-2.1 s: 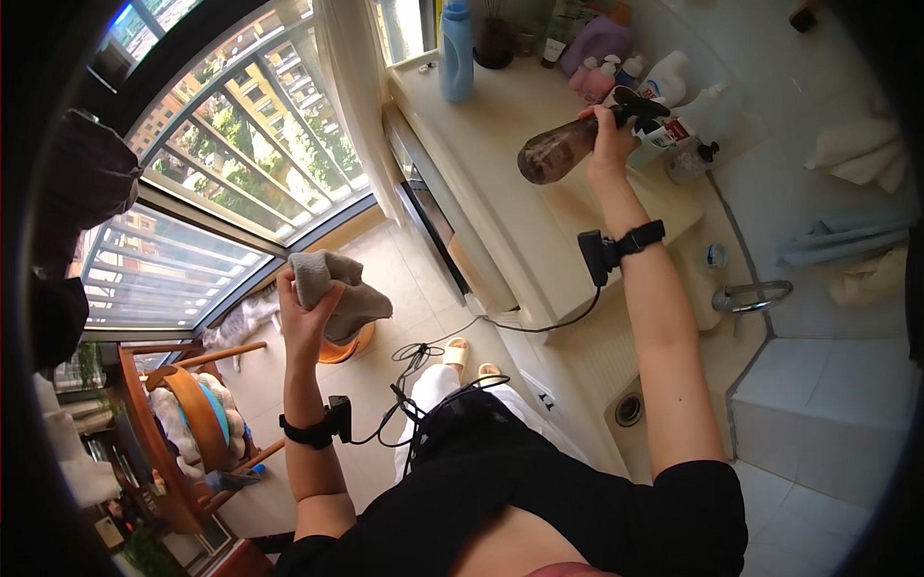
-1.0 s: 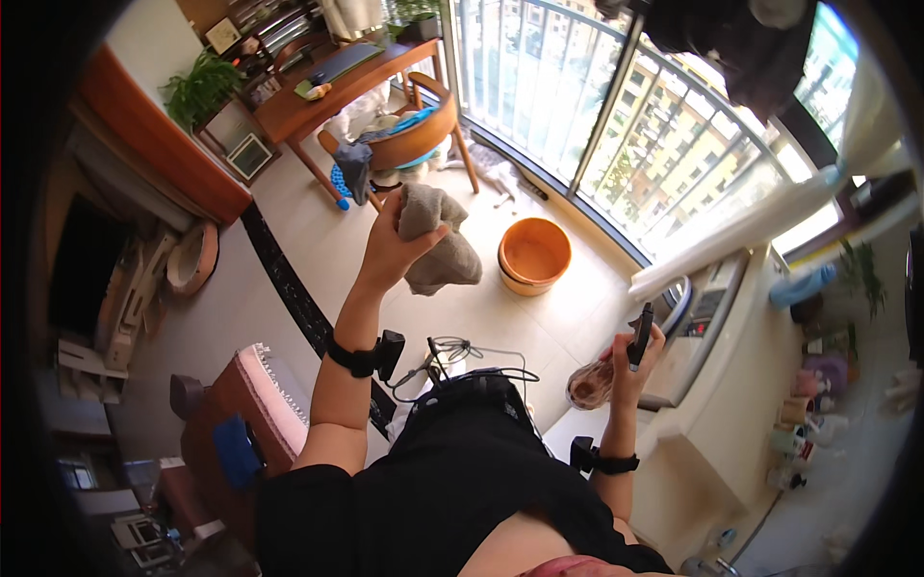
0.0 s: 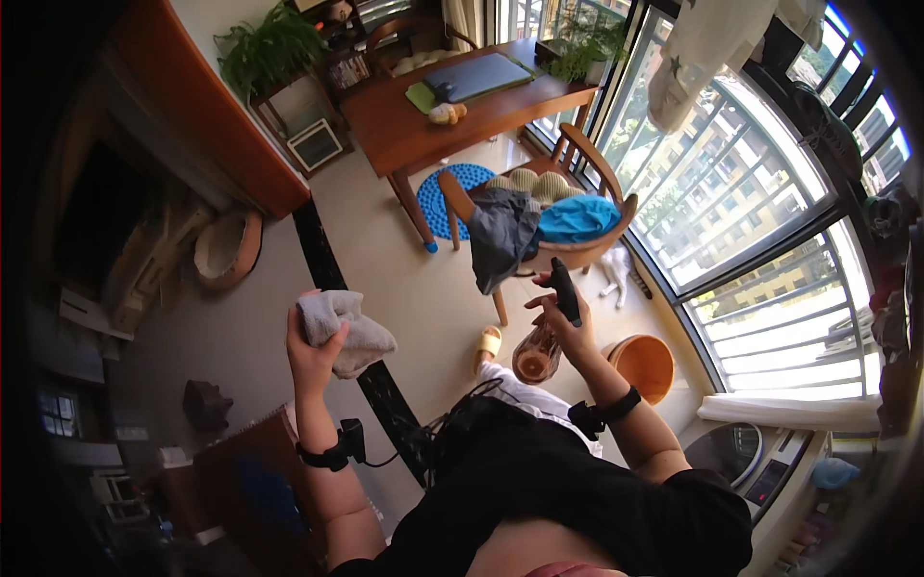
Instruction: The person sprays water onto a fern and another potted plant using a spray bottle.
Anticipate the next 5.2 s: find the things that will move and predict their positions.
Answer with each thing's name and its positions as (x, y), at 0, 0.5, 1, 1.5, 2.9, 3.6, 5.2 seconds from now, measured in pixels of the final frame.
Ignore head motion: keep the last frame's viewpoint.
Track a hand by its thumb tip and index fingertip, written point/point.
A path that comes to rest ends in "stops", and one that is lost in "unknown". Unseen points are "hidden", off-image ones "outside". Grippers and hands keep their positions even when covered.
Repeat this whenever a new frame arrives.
brown translucent spray bottle: (544, 340) (533, 153) (557, 86) (579, 75) (607, 67) (610, 69) (605, 136)
gray cloth: (348, 330) (417, 114) (478, 81) (491, 119) (498, 129) hidden (496, 130)
left hand: (342, 324)/(316, 296) (422, 123)/(415, 102) (488, 84)/(487, 85) (496, 118)/(496, 119) (502, 134)/(498, 123) unknown
right hand: (542, 302)/(543, 275) (538, 122)/(543, 109) (574, 54)/(583, 57) (590, 40)/(591, 48) (600, 35)/(605, 46) (604, 37)/(610, 50) (608, 111)/(611, 113)

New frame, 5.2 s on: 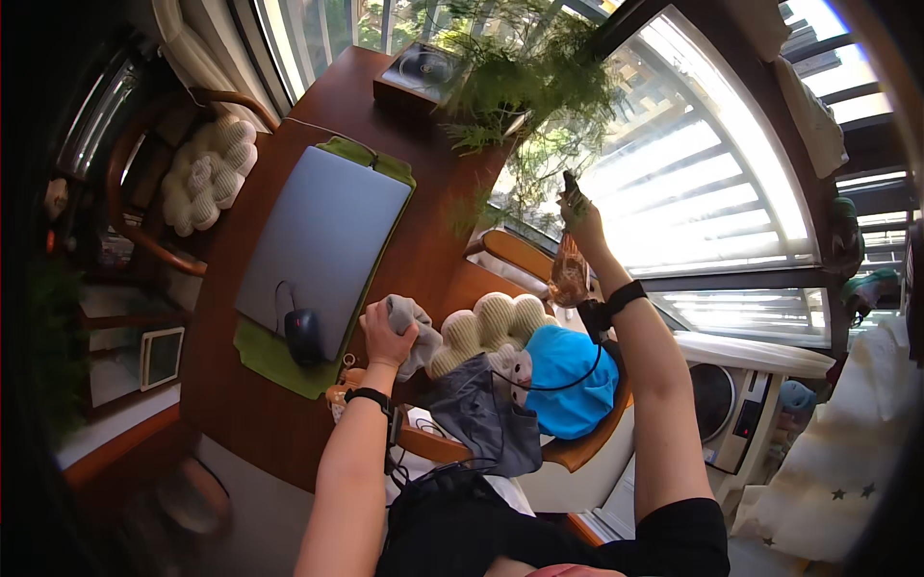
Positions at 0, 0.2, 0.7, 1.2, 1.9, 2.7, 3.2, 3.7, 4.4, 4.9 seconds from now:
brown translucent spray bottle: (569, 257) (529, 207) (544, 186) (524, 211) (580, 288) (550, 302) (545, 293) (543, 337) (554, 369) (542, 456)
feathery asparagus fern in a dark pot: (517, 89) (517, 89) (517, 89) (517, 89) (517, 89) (509, 107) (497, 98) (493, 96) (506, 157) (435, 537)
left hand: (413, 325)/(391, 300) (411, 325)/(388, 301) (414, 327)/(394, 302) (399, 324)/(376, 300) (424, 231)/(426, 201) (488, 108)/(476, 110) (467, 99)/(455, 87) (460, 101)/(458, 97) (442, 170)/(437, 137) (344, 487)/(297, 406)
right hand: (560, 200)/(560, 196) (522, 151)/(524, 146) (537, 126)/(527, 120) (525, 141)/(526, 145) (587, 229)/(581, 220) (568, 267)/(563, 252) (557, 265)/(556, 246) (552, 312)/(554, 293) (554, 347)/(561, 323) (525, 419)/(526, 395)

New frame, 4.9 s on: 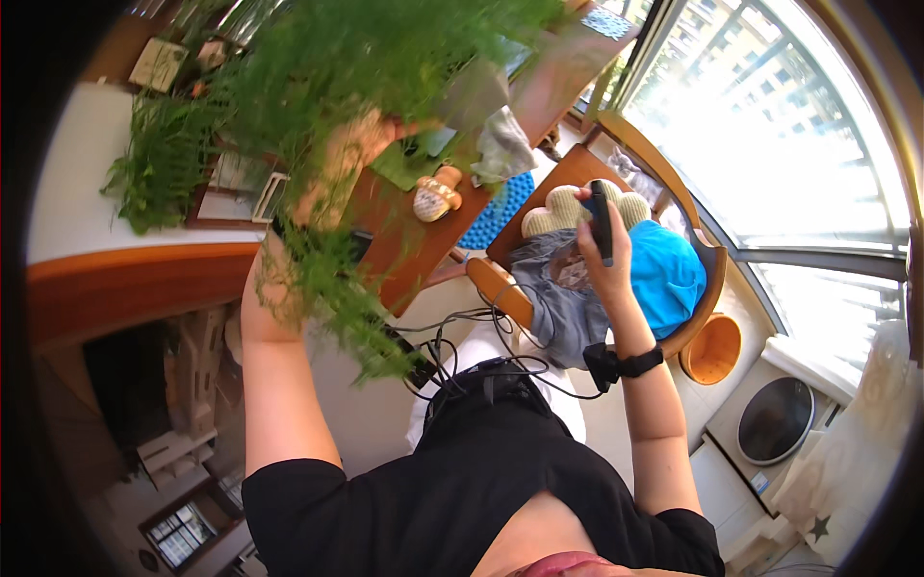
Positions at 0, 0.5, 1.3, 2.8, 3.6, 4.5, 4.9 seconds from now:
brown translucent spray bottle: (583, 257) (372, 269) (348, 274) hidden hidden hidden hidden
feathery asparagus fern in a dark pot: (404, 79) (206, 312) (224, 433) outside (768, 568) (765, 565) (763, 574)
left hand: (372, 133)/(374, 90) (229, 314)/(225, 264) (229, 416)/(219, 369) outside (765, 570)/(771, 561) (766, 560)/(770, 551) (759, 559)/(762, 550)
right hand: (579, 226)/(584, 197) (369, 242)/(369, 217) (392, 342)/(400, 309) outside/(708, 570) (754, 560)/(754, 548) (758, 545)/(762, 538) (762, 564)/(767, 560)

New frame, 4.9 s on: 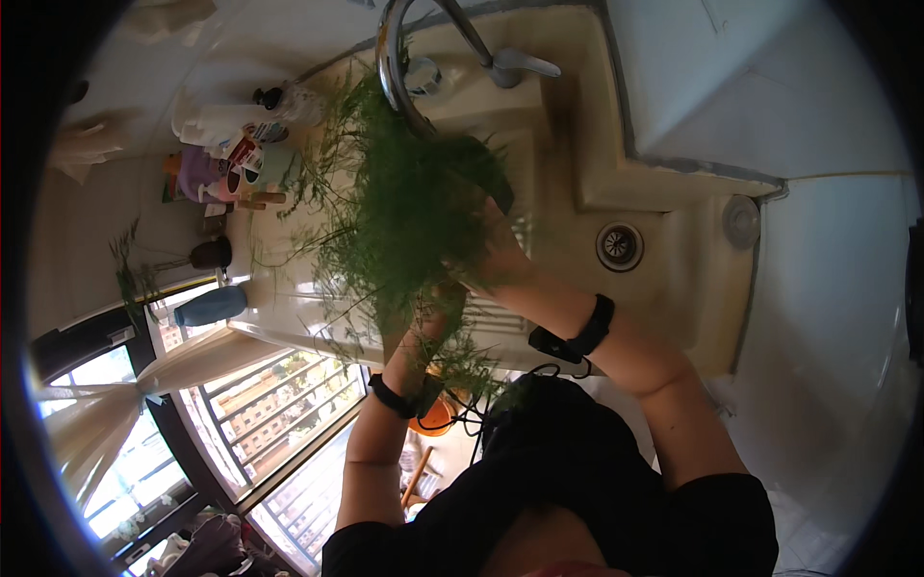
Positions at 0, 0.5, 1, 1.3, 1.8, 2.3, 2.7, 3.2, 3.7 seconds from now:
feathery asparagus fern in a dark pot: (440, 188) (445, 181) (454, 181) (454, 181) (447, 184) (454, 180) stops
left hand: (443, 278)/(436, 234) (443, 227)/(430, 190) (412, 214)/(382, 169) (423, 207)/(389, 160) (405, 205)/(373, 162) (431, 220)/(391, 164) (423, 223)/(382, 168) (426, 220)/(387, 165) (427, 221)/(386, 162)
right hand: (439, 227)/(423, 186) (504, 167)/(503, 145) (571, 71)/(559, 67) (562, 76)/(555, 67) (472, 146)/(473, 136) (509, 163)/(514, 152) stops

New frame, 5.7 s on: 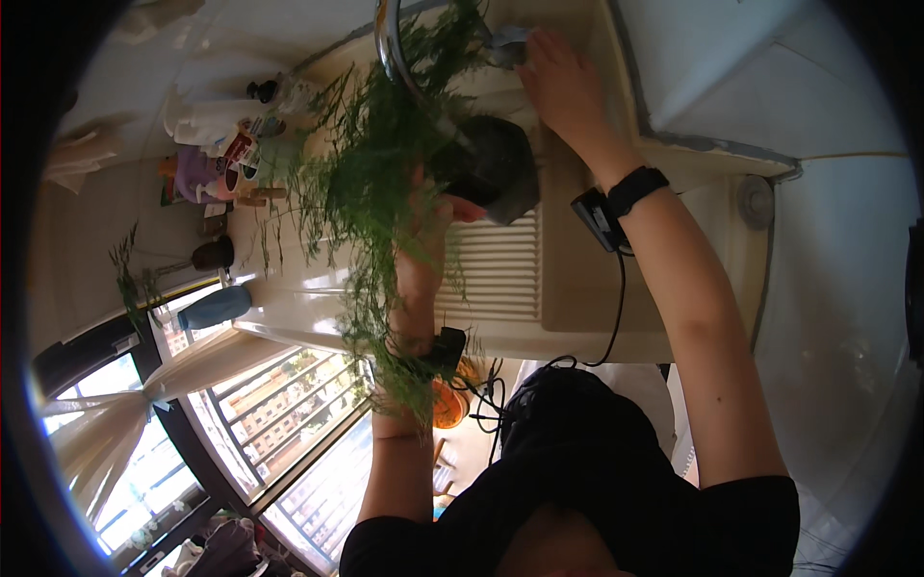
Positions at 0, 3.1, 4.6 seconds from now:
left hand: (456, 200)/(418, 148) outside outside
right hand: (533, 67)/(542, 39) outside outside

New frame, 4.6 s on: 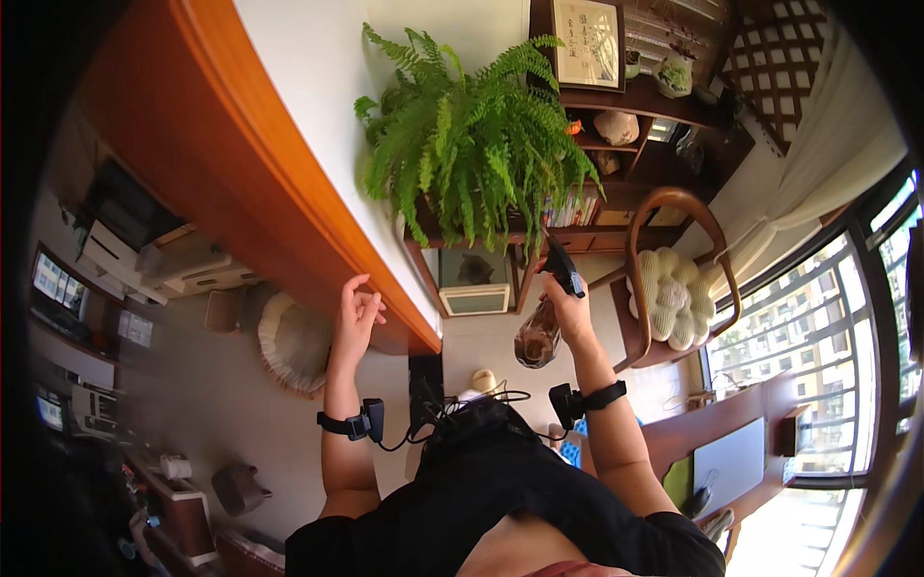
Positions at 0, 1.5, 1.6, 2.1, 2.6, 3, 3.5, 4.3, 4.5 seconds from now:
brown translucent spray bottle: (543, 323) (604, 198) (601, 195) (592, 189) (564, 183) (483, 174) (490, 215) (543, 236) (556, 238)
left hand: (378, 297)/(371, 279) (499, 180)/(491, 171) (481, 182)/(472, 180) (485, 193)/(483, 180) (477, 199)/(453, 169) (498, 218)/(499, 197) (469, 221)/(463, 189) (404, 233)/(400, 217) (402, 239)/(401, 225)
right hand: (541, 274)/(539, 265) (566, 192)/(565, 188) (559, 195)/(556, 190) (551, 184)/(552, 177) (531, 180)/(533, 168) (480, 190)/(484, 173) (475, 207)/(480, 192) (508, 255)/(504, 233) (546, 229)/(547, 219)

